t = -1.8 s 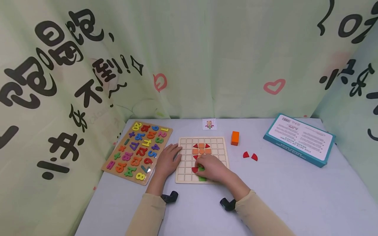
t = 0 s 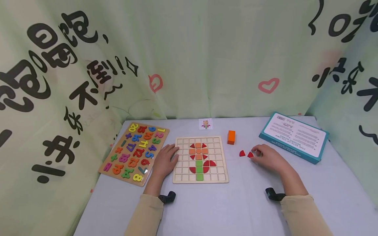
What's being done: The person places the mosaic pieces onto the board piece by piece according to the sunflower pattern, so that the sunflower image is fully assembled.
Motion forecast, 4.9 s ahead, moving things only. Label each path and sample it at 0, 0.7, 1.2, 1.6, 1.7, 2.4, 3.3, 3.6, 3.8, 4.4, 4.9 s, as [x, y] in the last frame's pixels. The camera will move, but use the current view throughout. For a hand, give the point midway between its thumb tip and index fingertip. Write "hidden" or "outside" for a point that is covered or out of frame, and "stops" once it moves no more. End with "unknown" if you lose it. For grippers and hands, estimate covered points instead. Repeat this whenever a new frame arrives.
red quarter-circle mosaic piece: [250, 155] [250, 156] [248, 153] [236, 151] [228, 152] [196, 159] [192, 162] stops
right hand: [254, 155] [253, 155] [250, 154] [238, 152] [231, 153] [201, 160] [196, 162] [196, 162] [195, 161] [195, 162] [201, 156]

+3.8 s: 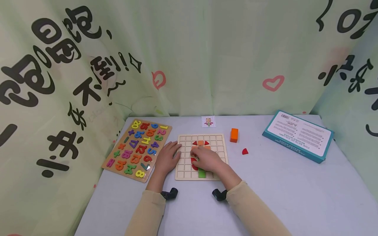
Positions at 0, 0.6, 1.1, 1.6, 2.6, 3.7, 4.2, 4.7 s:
red quarter-circle mosaic piece: [245, 151] [245, 151] [245, 151] [245, 151] [244, 151] [192, 159] [188, 161] hidden
right hand: [197, 159] [198, 160] [204, 154] [241, 149] [248, 151] [198, 159] [194, 161] unknown

